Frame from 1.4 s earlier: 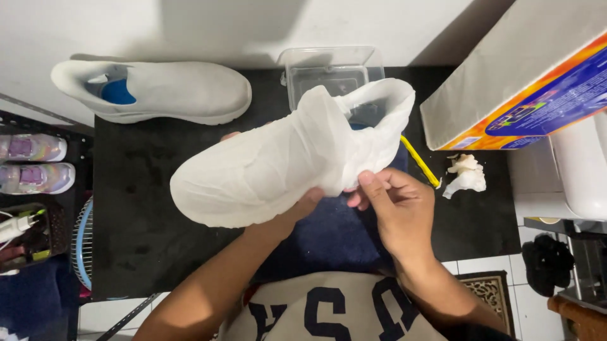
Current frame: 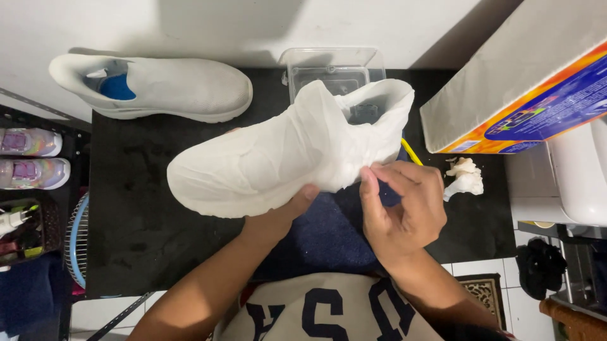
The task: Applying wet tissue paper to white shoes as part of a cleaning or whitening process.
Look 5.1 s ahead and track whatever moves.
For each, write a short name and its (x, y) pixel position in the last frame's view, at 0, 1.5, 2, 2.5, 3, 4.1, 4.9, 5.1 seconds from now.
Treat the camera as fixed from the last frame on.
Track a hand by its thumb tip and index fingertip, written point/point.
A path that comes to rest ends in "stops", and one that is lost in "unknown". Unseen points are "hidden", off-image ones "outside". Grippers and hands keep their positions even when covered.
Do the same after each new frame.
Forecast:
left hand: (313, 192)/(279, 146) (317, 186)/(293, 148) (311, 191)/(305, 160) (309, 193)/(291, 153) (311, 180)/(295, 150) (322, 198)/(285, 150) (323, 196)/(280, 148) (324, 197)/(287, 153)
right hand: (362, 164)/(373, 170) (339, 226)/(344, 189) (328, 217)/(323, 190) (367, 215)/(353, 193) (336, 221)/(349, 168) (347, 236)/(363, 177) (343, 233)/(349, 178) (343, 226)/(346, 179)

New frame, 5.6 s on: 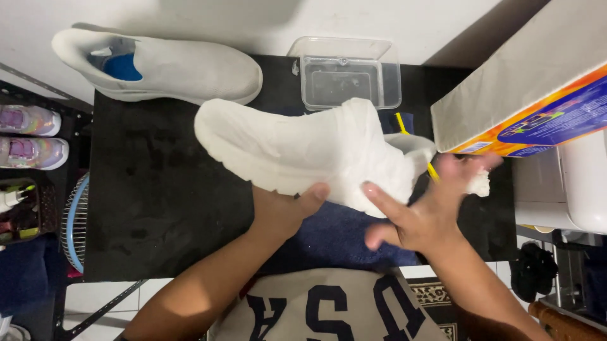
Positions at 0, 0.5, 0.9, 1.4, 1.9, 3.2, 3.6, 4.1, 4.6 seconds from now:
white shoe covered in wet tissue: (317, 152) (316, 149) (318, 150) (319, 151) (320, 155) (315, 150) (318, 152) (323, 152) (327, 161)
left hand: (325, 185)/(303, 145) (327, 177)/(306, 140) (329, 178)/(309, 140) (328, 179)/(309, 142) (328, 182)/(309, 146) (329, 184)/(305, 144) (332, 186)/(307, 143) (338, 186)/(313, 144) (345, 202)/(319, 154)
right hand: (369, 247)/(360, 188) (417, 267)/(474, 201) (383, 248)/(366, 179) (399, 255)/(409, 205) (383, 256)/(409, 209) (358, 235)/(351, 172) (371, 224)/(362, 165) (384, 228)/(392, 182) (383, 237)/(386, 185)

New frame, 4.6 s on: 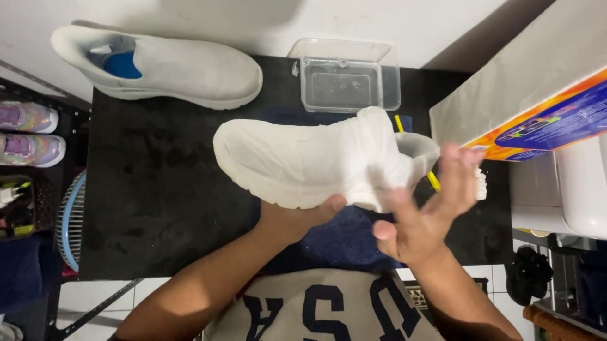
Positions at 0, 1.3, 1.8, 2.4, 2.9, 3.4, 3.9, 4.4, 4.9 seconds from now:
white shoe covered in wet tissue: (325, 161) (346, 205) (353, 216) (350, 222) (331, 182) (345, 158) (328, 175) (324, 196) (324, 181)
left hand: (343, 202)/(318, 154) (340, 253)/(304, 227) (338, 243)/(307, 202) (345, 248)/(303, 206) (341, 207)/(322, 152) (316, 174)/(261, 78) (328, 195)/(324, 159) (315, 211)/(319, 177) (317, 196)/(335, 185)
right hand: (381, 238)/(385, 185) (501, 183)/(478, 128) (449, 160)/(433, 125) (469, 154)/(442, 122) (555, 187)/(426, 142) (356, 248)/(408, 165) (322, 255)/(376, 190) (330, 269)/(364, 201) (352, 223)/(359, 190)

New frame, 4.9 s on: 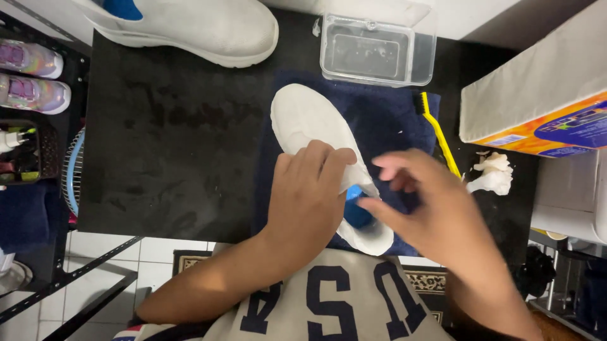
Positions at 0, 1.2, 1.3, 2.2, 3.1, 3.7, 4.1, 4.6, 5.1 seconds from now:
left hand: (327, 172)/(349, 162) (343, 207)/(351, 166) (343, 218)/(345, 189) (332, 220)/(342, 215) (338, 261)/(329, 245) (350, 264)/(342, 238) (286, 163)/(272, 136) (286, 111)/(284, 87) (260, 146)/(239, 117)
right hand: (362, 205)/(375, 170) (386, 201)/(388, 160) (400, 196)/(400, 163) (400, 179)/(394, 178) (403, 177)/(397, 175) (391, 183)/(388, 180) (412, 225)/(406, 188) (356, 242)/(379, 196) (389, 211)/(399, 149)

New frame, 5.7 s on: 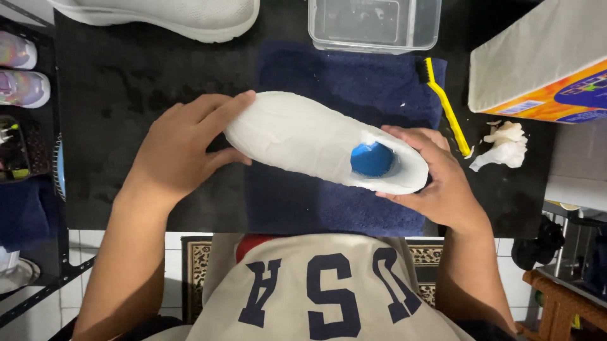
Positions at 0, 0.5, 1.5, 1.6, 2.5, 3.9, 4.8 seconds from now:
left hand: (247, 153)/(251, 98) (261, 170)/(251, 100) (334, 209)/(338, 105) (332, 211)/(336, 105) (334, 211)/(337, 108) (329, 180)/(329, 100) (326, 192)/(333, 90)
right hand: (377, 194)/(391, 132) (387, 184)/(400, 122) (361, 222)/(366, 151) (354, 218)/(373, 157) (362, 200)/(382, 144) (359, 189)/(416, 107) (357, 183)/(410, 109)

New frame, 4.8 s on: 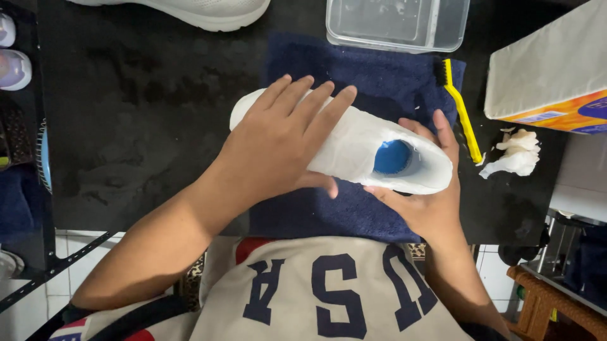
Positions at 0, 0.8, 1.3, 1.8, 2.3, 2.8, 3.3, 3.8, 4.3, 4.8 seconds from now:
left hand: (333, 197)/(350, 91) (255, 164)/(262, 95) (281, 175)/(262, 89) (265, 173)/(262, 90) (241, 158)/(250, 92) (229, 136)/(246, 91) (270, 124)/(291, 77) (283, 112)/(305, 81) (309, 116)/(319, 72) (232, 94)/(255, 95)
right hand: (367, 190)/(429, 115) (362, 186)/(434, 115) (361, 187)/(424, 124) (359, 188)/(423, 125) (366, 191)/(431, 123) (365, 190)/(423, 126) (519, 179)/(461, 118) (519, 158)/(458, 101) (463, 163)/(459, 143) (455, 170)/(464, 132)

